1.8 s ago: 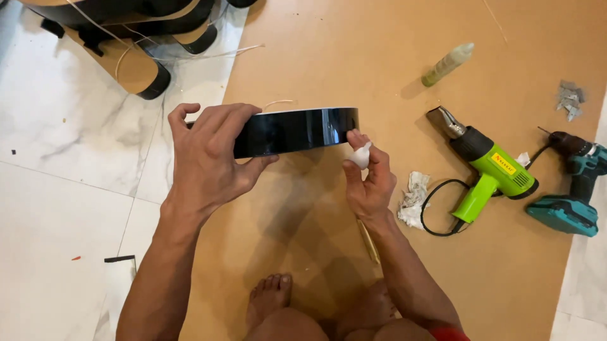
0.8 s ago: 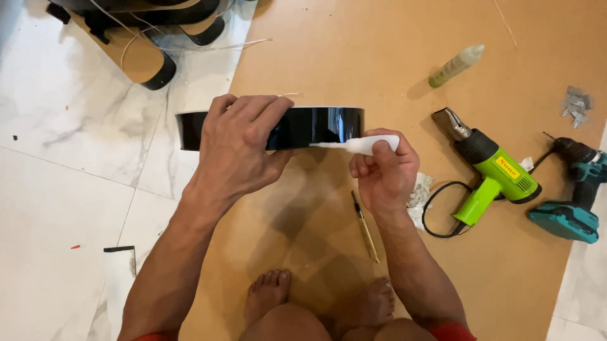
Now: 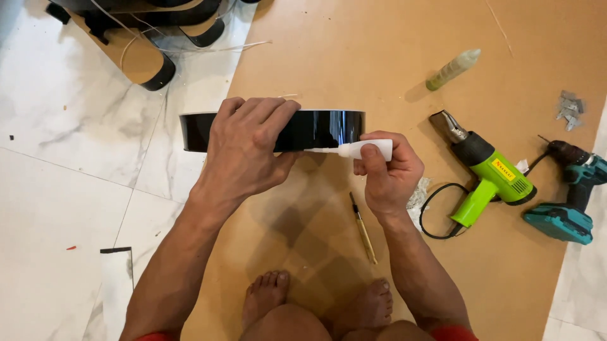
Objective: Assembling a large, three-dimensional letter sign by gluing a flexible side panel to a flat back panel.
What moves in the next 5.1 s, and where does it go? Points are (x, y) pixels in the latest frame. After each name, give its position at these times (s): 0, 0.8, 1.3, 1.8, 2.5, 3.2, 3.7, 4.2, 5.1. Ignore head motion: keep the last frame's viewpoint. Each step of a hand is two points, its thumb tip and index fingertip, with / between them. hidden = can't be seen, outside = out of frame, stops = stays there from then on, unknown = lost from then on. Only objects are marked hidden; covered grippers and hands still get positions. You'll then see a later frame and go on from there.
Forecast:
black glossy 3D letter sign: (273, 131) (274, 130) (274, 131) (277, 133) (273, 131) (271, 133) (271, 133) (270, 134) (261, 131)
small white glue bottle: (364, 150) (365, 149) (369, 149) (355, 151) (374, 147) (382, 146) (365, 148) (374, 148) (374, 114)
left hand: (296, 146)/(297, 109) (299, 149)/(298, 107) (297, 146)/(298, 109) (293, 152)/(300, 113) (297, 145)/(295, 110) (294, 149)/(286, 111) (290, 149)/(288, 113) (292, 151)/(285, 116) (264, 148)/(264, 111)
right hand: (368, 145)/(366, 142) (369, 143)/(368, 140) (373, 141)/(371, 141) (356, 146)/(357, 141) (377, 141)/(376, 140) (386, 139)/(383, 139) (365, 142)/(366, 140) (376, 140)/(374, 140) (390, 112)/(375, 110)

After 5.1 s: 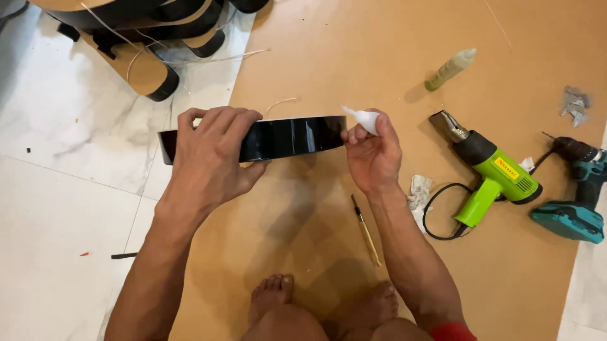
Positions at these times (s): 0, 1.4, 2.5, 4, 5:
black glossy 3D letter sign: (256, 140) (261, 154) stops
small white glue bottle: (367, 119) (336, 172) (344, 172) (345, 168) (377, 161)
left hand: (260, 156)/(257, 121) (278, 183)/(277, 139) (276, 182)/(276, 137) (277, 177)/(276, 133) (272, 178)/(269, 137)
right hand: (382, 117)/(369, 115) (334, 168)/(335, 161) (340, 166)/(344, 160) (343, 162)/(344, 155) (382, 156)/(376, 152)

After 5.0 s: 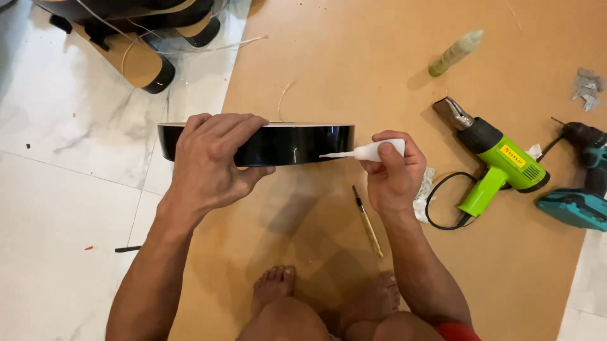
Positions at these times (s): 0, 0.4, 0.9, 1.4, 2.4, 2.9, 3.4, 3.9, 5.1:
black glossy 3D letter sign: (257, 144) (280, 147) (280, 154) (278, 153) (275, 153) (275, 153) (276, 152) (273, 152) (269, 152)
small white glue bottle: (378, 151) (387, 151) (377, 160) (364, 173) (365, 171) (369, 173) (366, 171) (375, 171) (390, 168)
left hand: (270, 170)/(266, 127) (271, 172)/(273, 127) (286, 178)/(289, 132) (287, 176)/(290, 133) (284, 177)/(288, 133) (283, 177)/(285, 133) (284, 176)/(285, 133) (278, 175)/(281, 131) (271, 173)/(267, 133)
right hand: (383, 145)/(378, 140) (398, 146)/(386, 142) (383, 153)/(376, 149) (363, 166)/(363, 159) (366, 165)/(366, 157) (368, 166)/(369, 158) (367, 163)/(368, 157) (375, 164)/(374, 156) (392, 161)/(390, 156)

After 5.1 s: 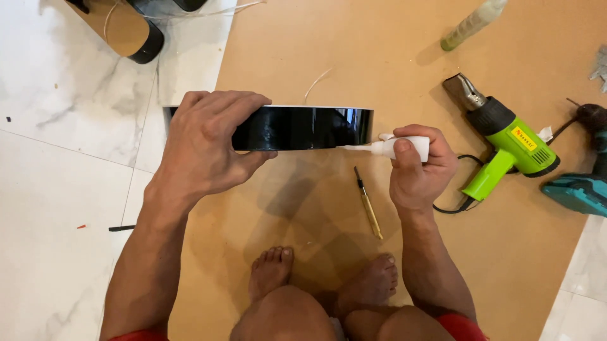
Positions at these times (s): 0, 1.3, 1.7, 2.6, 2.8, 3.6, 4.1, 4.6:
black glossy 3D letter sign: (268, 128) (261, 131) (260, 131) (258, 130) stops
small white glue bottle: (399, 148) (362, 153) (358, 151) (376, 148) (380, 147) (379, 147) (395, 145) (392, 145)
right hand: (402, 141)/(400, 134) (365, 145)/(360, 139) (360, 144)/(357, 138) (377, 139)/(375, 135) (382, 138)/(380, 135) (381, 139)/(379, 134) (398, 137)/(394, 132) (395, 137)/(391, 133)

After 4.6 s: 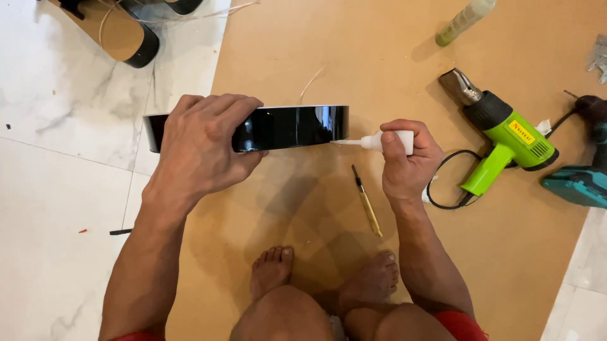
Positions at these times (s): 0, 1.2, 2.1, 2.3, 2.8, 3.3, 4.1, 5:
small white glue bottle: (387, 142) (388, 139) (391, 129) (385, 130) (373, 127) (362, 143) (380, 155) (384, 152)
left hand: (257, 147)/(258, 110) (247, 150)/(248, 110) (222, 148)/(224, 121) (220, 152)/(219, 116) (210, 152)/(209, 120) (206, 154)/(204, 122) (214, 151)/(205, 121) (211, 153)/(209, 119)
right hand: (389, 133)/(386, 130) (391, 131)/(386, 127) (397, 127)/(396, 122) (388, 133)/(393, 127) (367, 136)/(371, 120) (354, 147)/(358, 140) (375, 156)/(378, 149) (319, 149)/(336, 101)

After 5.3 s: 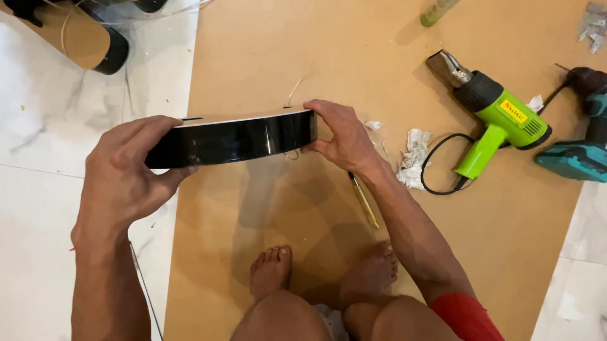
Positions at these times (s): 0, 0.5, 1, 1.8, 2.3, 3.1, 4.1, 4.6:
black glossy 3D letter sign: (218, 141) (217, 142) (219, 140) (219, 141) (226, 139) (241, 139) (252, 140) (261, 137)
left hand: (187, 167)/(178, 126) (188, 161)/(180, 126) (192, 162)/(181, 123) (191, 162)/(180, 123) (205, 163)/(198, 118) (229, 165)/(217, 114) (253, 169)/(235, 115) (239, 165)/(220, 116)
right hand: (304, 148)/(307, 106) (307, 147)/(309, 105) (318, 142)/(313, 106) (316, 143)/(314, 108) (335, 145)/(320, 104) (304, 161)/(314, 112) (297, 170)/(310, 110) (316, 163)/(328, 108)

